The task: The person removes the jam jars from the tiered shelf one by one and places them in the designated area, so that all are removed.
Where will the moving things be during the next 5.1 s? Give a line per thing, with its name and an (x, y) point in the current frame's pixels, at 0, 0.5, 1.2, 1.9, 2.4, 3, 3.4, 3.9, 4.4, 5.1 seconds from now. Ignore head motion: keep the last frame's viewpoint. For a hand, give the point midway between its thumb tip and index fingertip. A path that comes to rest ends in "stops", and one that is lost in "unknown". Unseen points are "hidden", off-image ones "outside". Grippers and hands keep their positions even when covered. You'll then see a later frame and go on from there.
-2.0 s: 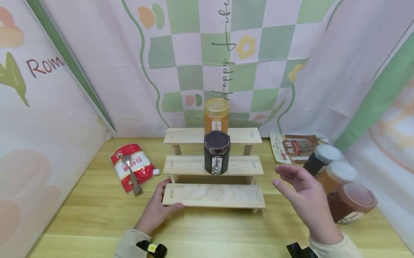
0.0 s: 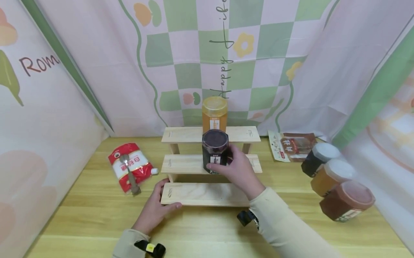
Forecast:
dark purple jam jar: (215, 150) (215, 150) (224, 154) (235, 163) (247, 159) (258, 156) (265, 154) (277, 154) (286, 153) (287, 156)
right hand: (222, 155) (220, 154) (227, 157) (239, 166) (248, 161) (259, 158) (266, 156) (277, 153) (288, 151) (291, 155)

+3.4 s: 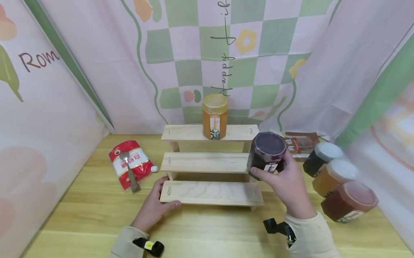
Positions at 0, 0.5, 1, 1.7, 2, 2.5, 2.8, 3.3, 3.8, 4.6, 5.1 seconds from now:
dark purple jam jar: (266, 153) (277, 153) (288, 152) (288, 156) (287, 159) (285, 163) (285, 165) (286, 165) (284, 158) stops
right hand: (267, 155) (278, 152) (290, 151) (293, 154) (292, 158) (290, 162) (290, 163) (291, 164) (289, 158) (295, 156) (302, 145)

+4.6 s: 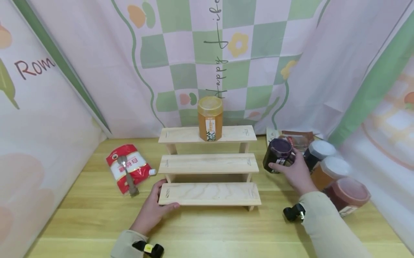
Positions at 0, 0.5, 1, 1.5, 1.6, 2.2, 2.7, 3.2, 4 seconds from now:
right hand: (290, 155) (296, 144) (291, 132) (282, 128) (280, 127) (265, 125) (249, 123) (231, 123) (216, 119)

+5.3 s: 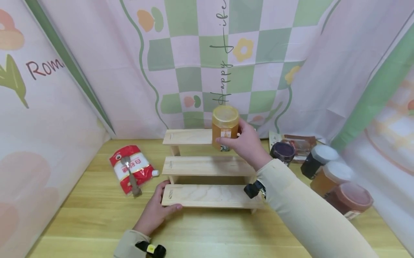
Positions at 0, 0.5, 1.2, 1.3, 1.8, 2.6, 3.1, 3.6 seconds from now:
orange jam jar with yellow lid: (225, 128) (234, 133) (251, 139) (255, 140) (269, 147) (285, 158) (290, 168) (289, 178)
right hand: (229, 129) (237, 134) (254, 141) (257, 142) (273, 147) (292, 157) (297, 167) (297, 177)

